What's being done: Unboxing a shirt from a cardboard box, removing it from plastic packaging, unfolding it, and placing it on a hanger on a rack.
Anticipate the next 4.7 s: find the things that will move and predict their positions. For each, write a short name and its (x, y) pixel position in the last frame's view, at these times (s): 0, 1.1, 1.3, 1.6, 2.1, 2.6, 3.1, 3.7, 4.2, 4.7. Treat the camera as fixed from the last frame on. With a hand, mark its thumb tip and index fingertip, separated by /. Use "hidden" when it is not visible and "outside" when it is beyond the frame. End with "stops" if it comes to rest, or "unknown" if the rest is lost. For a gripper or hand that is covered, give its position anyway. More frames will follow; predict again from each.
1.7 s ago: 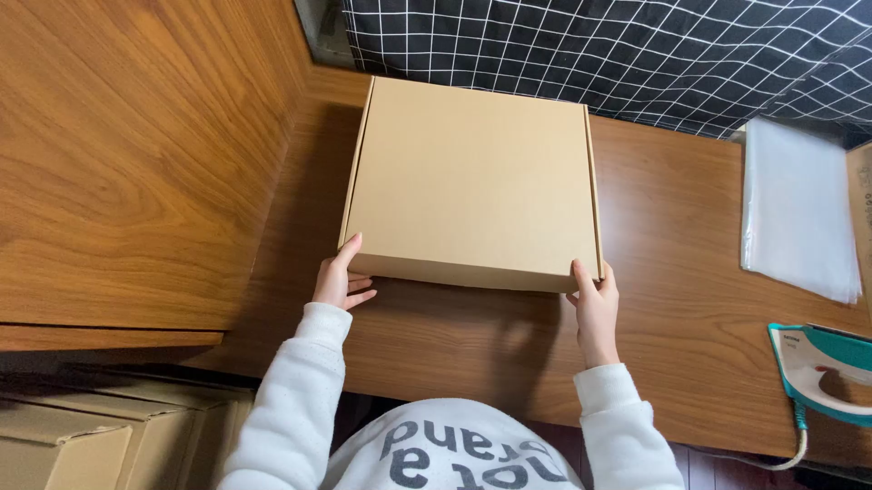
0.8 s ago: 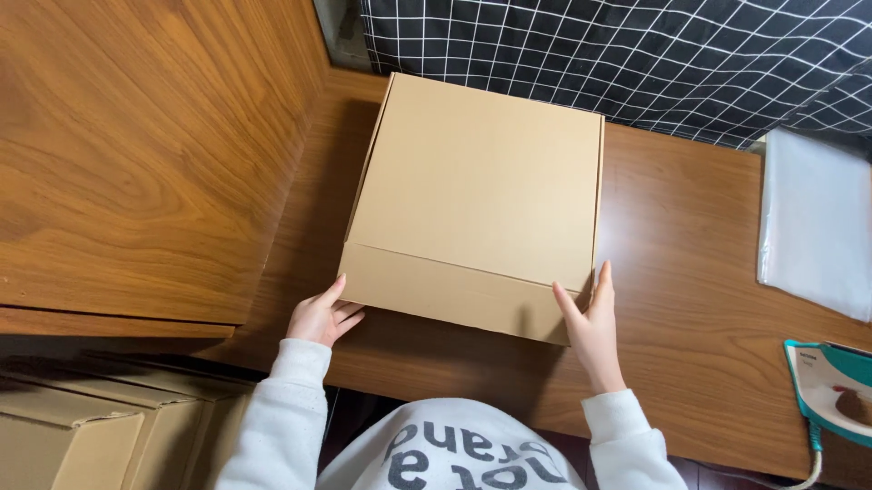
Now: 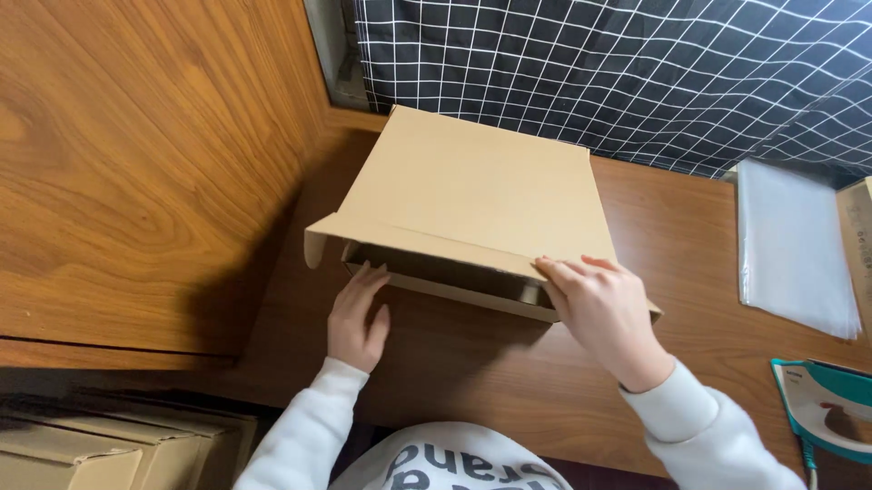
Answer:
brown cardboard mailer box: (480, 215) (470, 156) (467, 148) (465, 151) (452, 158) (450, 149) stops
left hand: (384, 304)/(390, 274) (398, 316)/(388, 326) (398, 316)/(385, 329) (390, 319)/(380, 332) (366, 321)/(359, 333) (377, 250)/(364, 245) (373, 201)/(355, 195) (363, 200)/(355, 205) (365, 199)/(371, 204) (405, 192)/(377, 199)
right hand: (546, 281)/(535, 266) (583, 42)/outside (566, 148)/(638, 124) (532, 218)/(567, 197) (512, 223)/(552, 199) (487, 251)/(500, 218) (479, 282)/(477, 266) stops

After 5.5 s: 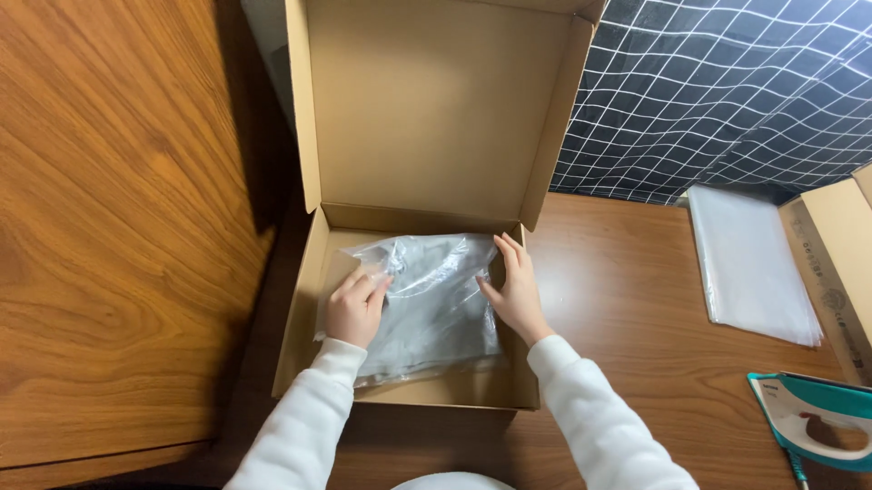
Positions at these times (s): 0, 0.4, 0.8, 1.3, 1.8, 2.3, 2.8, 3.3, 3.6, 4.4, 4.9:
brown cardboard mailer box: (422, 211) (422, 211) (422, 211) (422, 211) (422, 211) (422, 211) (422, 211) (422, 211) (431, 222) (444, 229) (446, 293)
gray shirt in clear plastic bag: (422, 306) (411, 319) (398, 326) (459, 274) (716, 346) (653, 370) (639, 323) stops
left hand: (386, 281)/(384, 282) (395, 301)/(392, 302) (352, 296)/(342, 307) (372, 251)/(360, 258) (692, 232)/(674, 230) (622, 353)/(614, 310) (604, 318)/(591, 292) (355, 160)/(319, 132) (318, 155)/(295, 166) (326, 219)/(328, 233) (313, 359)/(281, 313)
right hand: (480, 280)/(496, 237) (463, 281)/(450, 247) (462, 287)/(465, 273) (552, 290)/(567, 283) (762, 382)/(770, 380) (687, 409)/(715, 403) (615, 382)/(641, 357) (618, 318)/(640, 310) (540, 199)/(572, 177) (539, 213)/(531, 206) (612, 292)/(575, 294)

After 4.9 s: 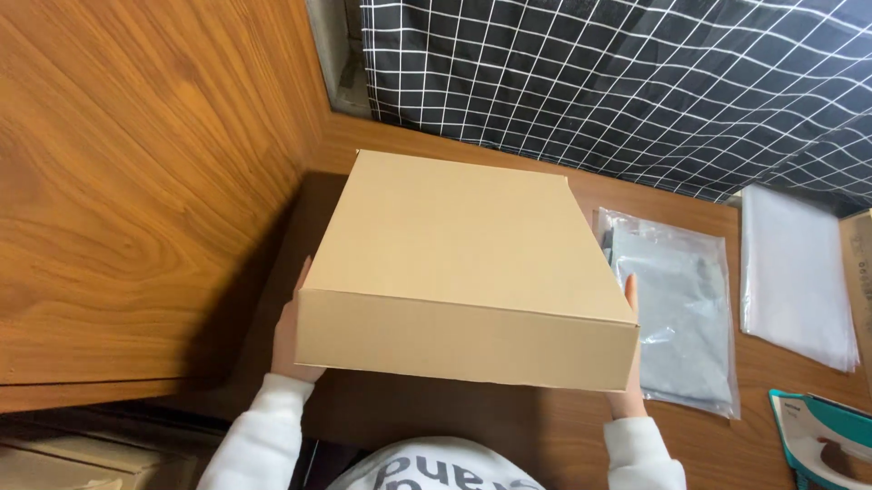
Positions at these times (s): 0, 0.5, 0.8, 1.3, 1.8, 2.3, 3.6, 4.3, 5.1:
brown cardboard mailer box: (466, 265) (459, 281) (454, 268) (469, 245) (492, 235) (495, 222) (481, 204) (484, 203) (487, 211)
left hand: (327, 315)/(298, 266) (328, 377)/(335, 330) (318, 371)/(343, 324) (300, 303)/(311, 251) (288, 186)/(249, 247) (282, 148)/(231, 200) (295, 111)/(266, 185) (299, 118)/(271, 182) (320, 147)/(305, 95)
right hand: (644, 289)/(603, 285) (592, 383)/(611, 344) (578, 379)/(583, 332) (637, 321)/(638, 279) (709, 246)/(708, 302) (721, 219)/(729, 270) (706, 175)/(705, 214) (701, 176)/(699, 209) (657, 207)/(691, 144)

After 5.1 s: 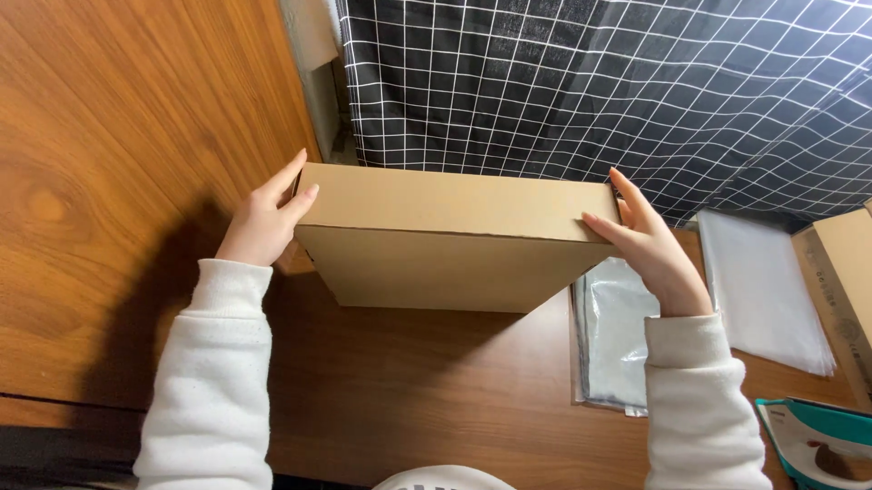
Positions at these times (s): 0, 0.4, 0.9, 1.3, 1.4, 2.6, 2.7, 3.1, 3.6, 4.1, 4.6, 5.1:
brown cardboard mailer box: (456, 234) (459, 254) (446, 286) (448, 281) (448, 281) (445, 337) (440, 352) (442, 462) outside hidden hidden outside
left hand: (315, 188)/(303, 151) (305, 247)/(279, 193) (344, 347)/(327, 317) (414, 332)/(394, 297) (436, 311)/(422, 276) (359, 373)/(331, 361) (340, 392)/(325, 371) outside unknown
right hand: (585, 216)/(610, 168) (604, 271)/(638, 208) (542, 364)/(580, 319) (470, 336)/(490, 306) (453, 310)/(467, 279) (529, 390)/(571, 370) (528, 417)/(568, 390) outside/(574, 478) outside unknown

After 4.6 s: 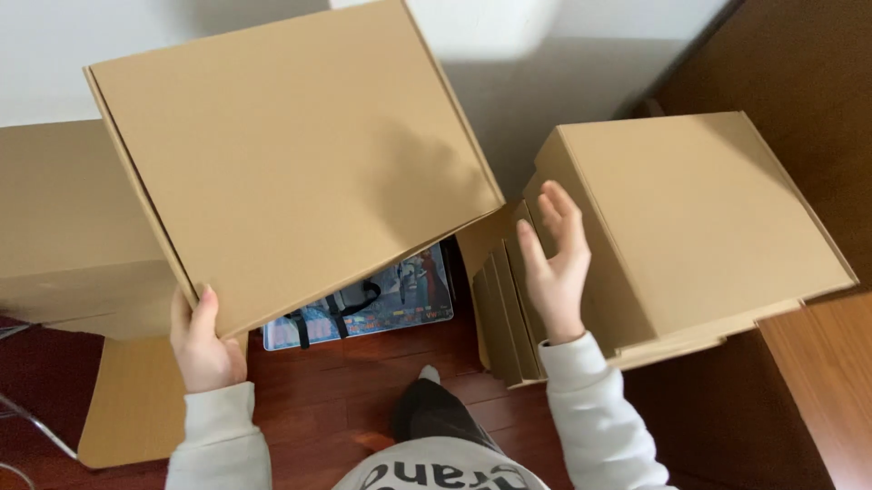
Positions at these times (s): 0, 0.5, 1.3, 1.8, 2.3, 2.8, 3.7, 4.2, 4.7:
brown cardboard mailer box: (293, 163) (387, 176) (413, 170) (437, 159) (471, 184) (485, 211) (492, 210) stops
left hand: (211, 283)/(186, 267) (352, 229)/(322, 216) (389, 213)/(365, 196) (419, 208)/(396, 185) (462, 232)/(438, 209) (482, 248)/(455, 234) (465, 210)/(463, 219) (448, 170)/(447, 178) (509, 130)/(517, 135)
right hand: (520, 223)/(552, 183) (468, 178)/(469, 164) (450, 181)/(448, 178) (453, 184)/(451, 182) (466, 181)/(466, 170) (473, 180)/(486, 166) (479, 169)/(493, 162) (480, 144)/(491, 141) (558, 182)/(557, 172)

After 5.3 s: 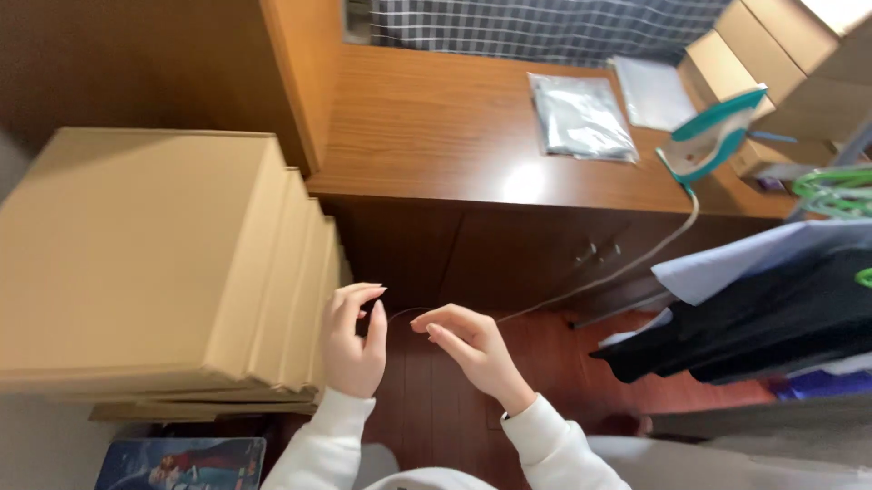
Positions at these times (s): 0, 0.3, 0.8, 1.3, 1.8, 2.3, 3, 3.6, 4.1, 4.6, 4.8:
gray shirt in clear plastic bag: (580, 117) (580, 117) (580, 117) (580, 117) (574, 117) (579, 106) (525, 108) (524, 119) (546, 101) (539, 88) (535, 109)
left hand: (376, 302)/(383, 294) (453, 241)/(457, 239) (506, 160)/(508, 158) (559, 139)/(551, 132) (565, 137)/(553, 131) (563, 128)/(555, 130) (480, 119)/(480, 126) (517, 115)/(506, 118) (546, 103)/(532, 113) (476, 77)/(480, 105) (477, 118)/(479, 131)
right hand: (430, 326)/(415, 322) (516, 262)/(506, 260) (596, 171)/(597, 165) (621, 146)/(640, 148) (616, 128)/(618, 138) (620, 92)/(628, 97) (513, 144)/(515, 137) (551, 126)/(562, 130) (586, 90)/(587, 90) (495, 107)/(496, 114) (513, 103)/(516, 94)

